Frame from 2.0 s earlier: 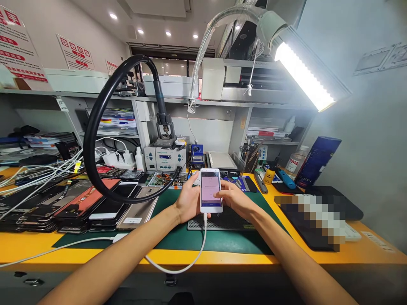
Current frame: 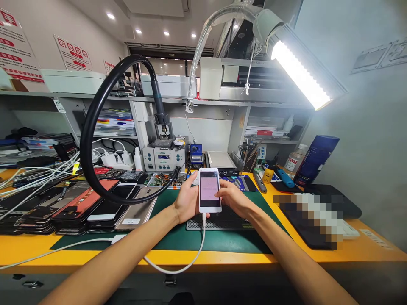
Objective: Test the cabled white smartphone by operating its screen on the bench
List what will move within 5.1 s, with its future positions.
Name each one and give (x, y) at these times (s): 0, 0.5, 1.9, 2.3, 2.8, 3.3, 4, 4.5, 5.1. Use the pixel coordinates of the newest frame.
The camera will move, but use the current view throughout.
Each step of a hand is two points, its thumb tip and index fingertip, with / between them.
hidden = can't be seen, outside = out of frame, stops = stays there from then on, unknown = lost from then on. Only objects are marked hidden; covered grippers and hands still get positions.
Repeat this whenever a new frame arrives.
right hand: (216, 196)/(208, 186) (212, 188)/(207, 185) (213, 194)/(208, 187) (214, 184)/(207, 184) (214, 180)/(207, 184) stops

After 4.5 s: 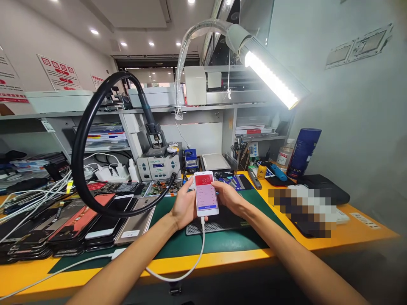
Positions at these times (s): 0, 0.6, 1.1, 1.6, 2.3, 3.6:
right hand: (210, 182)/(202, 186) (211, 183)/(201, 186) (211, 183)/(201, 184) (207, 201)/(202, 189) (211, 177)/(202, 184) (207, 201)/(202, 191)

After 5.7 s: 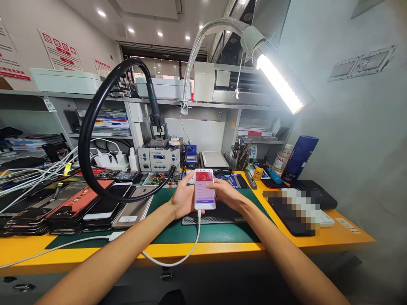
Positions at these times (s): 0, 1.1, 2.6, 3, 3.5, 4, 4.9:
left hand: (196, 172)/(216, 185) (197, 173)/(215, 183) (203, 187)/(215, 184) (202, 188)/(215, 183) stops

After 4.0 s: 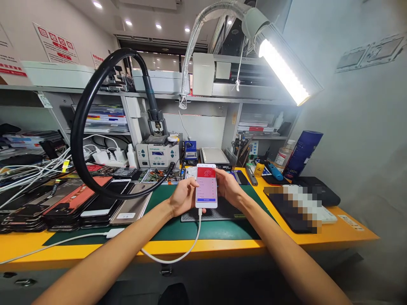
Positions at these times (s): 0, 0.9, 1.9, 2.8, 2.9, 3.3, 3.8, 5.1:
left hand: (199, 185)/(215, 179) (199, 183)/(215, 179) (199, 179)/(215, 181) (196, 172)/(214, 179) (195, 170)/(214, 179) stops

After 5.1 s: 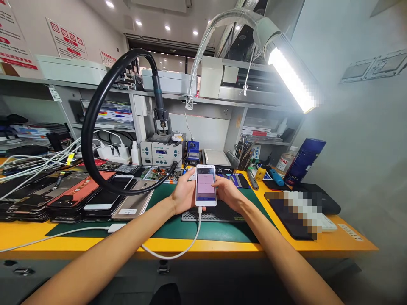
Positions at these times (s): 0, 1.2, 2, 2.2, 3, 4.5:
white smartphone with attached cable: (205, 185) (205, 185) (205, 186) (205, 186) (207, 186) (224, 170)
left hand: (196, 168)/(217, 182) (196, 168)/(217, 181) (197, 168)/(216, 183) (197, 168)/(216, 183) (198, 168)/(215, 180) (220, 180)/(226, 175)

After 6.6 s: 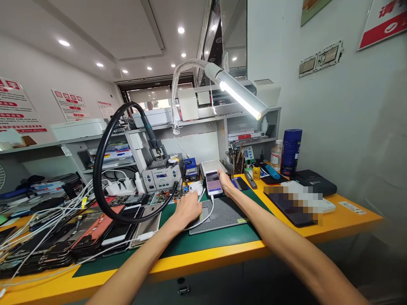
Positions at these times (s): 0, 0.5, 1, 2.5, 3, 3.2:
left hand: (197, 203)/(197, 200) (211, 207)/(207, 212) (208, 202)/(208, 207) (205, 184)/(205, 187) (218, 174)/(230, 159) (218, 176)/(221, 161)

